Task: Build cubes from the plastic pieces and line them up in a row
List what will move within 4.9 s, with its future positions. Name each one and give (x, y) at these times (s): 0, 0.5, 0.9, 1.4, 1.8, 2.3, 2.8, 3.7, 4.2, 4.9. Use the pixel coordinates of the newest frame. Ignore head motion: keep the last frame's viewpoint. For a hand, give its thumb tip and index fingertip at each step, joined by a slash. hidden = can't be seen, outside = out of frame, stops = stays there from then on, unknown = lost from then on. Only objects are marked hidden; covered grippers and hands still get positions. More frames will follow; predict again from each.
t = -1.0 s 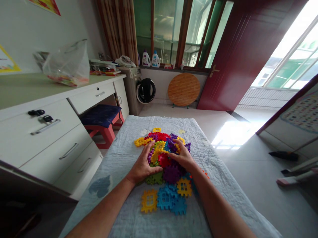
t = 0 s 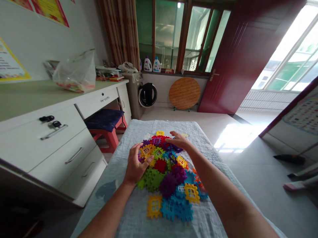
pile of colorful plastic building pieces: (165, 171) (164, 174) (165, 176) (162, 175) (163, 176) (164, 176) (166, 179) (170, 170) (167, 170) (164, 173)
left hand: (150, 155)/(144, 144) (158, 169)/(148, 144) (153, 160)/(149, 146) (146, 154)/(143, 148) (150, 157)/(146, 146) (151, 159)/(149, 150) (151, 159)/(148, 149) (166, 196)/(170, 161) (165, 168)/(161, 152) (150, 187)/(149, 155)
right hand: (166, 140)/(169, 134) (157, 151)/(157, 144) (162, 160)/(156, 150) (152, 149)/(152, 137) (161, 154)/(161, 152) (159, 159)/(155, 141) (167, 152)/(161, 147) (187, 200)/(185, 160) (175, 170)/(176, 147) (169, 179)/(174, 153)

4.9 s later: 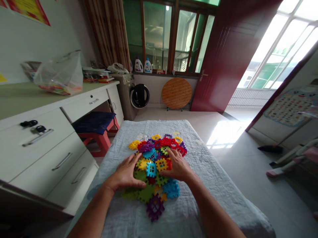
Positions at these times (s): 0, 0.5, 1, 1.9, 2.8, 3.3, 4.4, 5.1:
pile of colorful plastic building pieces: (156, 169) (155, 163) (156, 161) (155, 165) (153, 167) (153, 169) (156, 169) (156, 169)
left hand: (143, 184)/(142, 153) (151, 170)/(148, 149) (154, 157)/(149, 145) (150, 163)/(145, 148) (138, 154)/(140, 150) (136, 155)/(135, 147) (142, 176)/(142, 156) (149, 185)/(147, 164)
right hand: (161, 174)/(166, 150) (159, 172)/(162, 148) (159, 162)/(163, 146) (164, 160)/(168, 147) (159, 143)/(159, 136) (152, 153)/(147, 145) (162, 146)/(160, 142) (159, 169)/(155, 150)

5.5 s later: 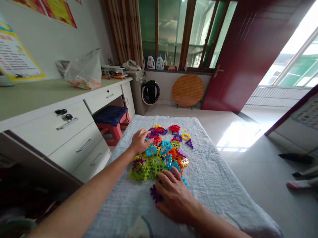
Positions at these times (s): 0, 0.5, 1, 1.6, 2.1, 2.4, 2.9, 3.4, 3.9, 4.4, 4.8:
pile of colorful plastic building pieces: (160, 155) (163, 150) (159, 150) (164, 153) (162, 158) (161, 158) (162, 162) (166, 165) (164, 171) (166, 170) (163, 174)
left hand: (152, 140)/(151, 133) (162, 137)/(160, 131) (143, 187)/(147, 153) (153, 151)/(151, 148) (139, 142)/(139, 139) (143, 144)/(145, 140) (144, 138)/(146, 139) (167, 135)/(164, 133) (169, 152)/(169, 155) (180, 142)/(177, 135) (179, 150)/(179, 153)
right hand: (156, 209)/(154, 188) (178, 160)/(174, 158) (165, 159)/(163, 153) (181, 136)/(185, 133) (173, 136)/(175, 137) (168, 128)/(171, 125) (171, 151)/(168, 149) (189, 141)/(190, 139) (177, 154)/(173, 149) (187, 143)/(185, 141) (180, 149)/(177, 145)

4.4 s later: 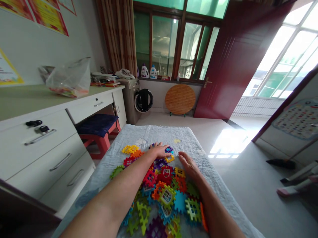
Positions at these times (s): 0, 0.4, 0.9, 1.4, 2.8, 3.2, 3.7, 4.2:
pile of colorful plastic building pieces: (158, 188) (154, 194) (151, 193) (151, 198) (152, 201) stops
yellow plastic window piece: hidden hidden (184, 176) hidden (182, 160) (184, 158) (183, 162) (182, 160)
left hand: (172, 154)/(169, 146) (171, 165)/(172, 168) (142, 154)/(140, 148) (143, 167)/(140, 168) (126, 165)/(126, 163) (121, 163)/(123, 162) (120, 161)/(123, 159) (120, 161)/(122, 159)
right hand: (180, 156)/(178, 153) (172, 164)/(169, 159) (182, 160)/(176, 156) (174, 168)/(168, 163) (185, 160)/(184, 154) (188, 156)/(189, 153) (185, 178)/(182, 168) (182, 164)/(183, 158)

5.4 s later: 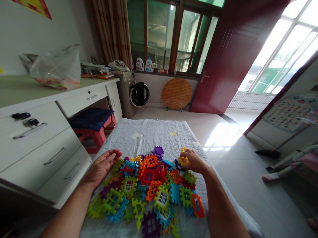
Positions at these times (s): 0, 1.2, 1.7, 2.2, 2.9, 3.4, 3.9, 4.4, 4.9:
yellow plastic window piece: (184, 156) (186, 152) (185, 152) (186, 152) (187, 150) (186, 140) stops
left hand: (116, 154)/(118, 151) (116, 156)/(117, 152) (115, 156)/(116, 153) (114, 158)/(115, 155) (113, 157)/(115, 154) (113, 158)/(115, 155) (113, 159)/(115, 156) stops
right hand: (183, 168)/(180, 158) (185, 156)/(185, 145) (185, 156)/(183, 145) (185, 157)/(183, 146) (187, 154)/(185, 145) (187, 143)/(188, 135) (195, 143)/(196, 139) (193, 144)/(194, 141) (191, 144)/(191, 141)

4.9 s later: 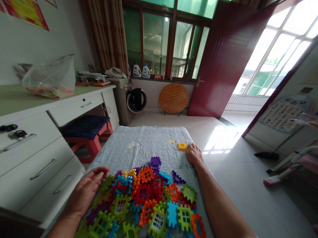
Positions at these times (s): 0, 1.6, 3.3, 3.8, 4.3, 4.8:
yellow plastic window piece: (182, 146) (182, 146) (188, 154) stops
left hand: (104, 174)/(105, 169) (99, 188)/(100, 180) (106, 193)/(106, 182) (114, 166)/(113, 161) (115, 173)/(115, 169) (114, 173)/(115, 169)
right hand: (188, 150)/(187, 147) (187, 154)/(187, 149) (192, 158)/(186, 147) (190, 158)/(184, 147) (189, 158)/(186, 145) (188, 158)/(186, 146)

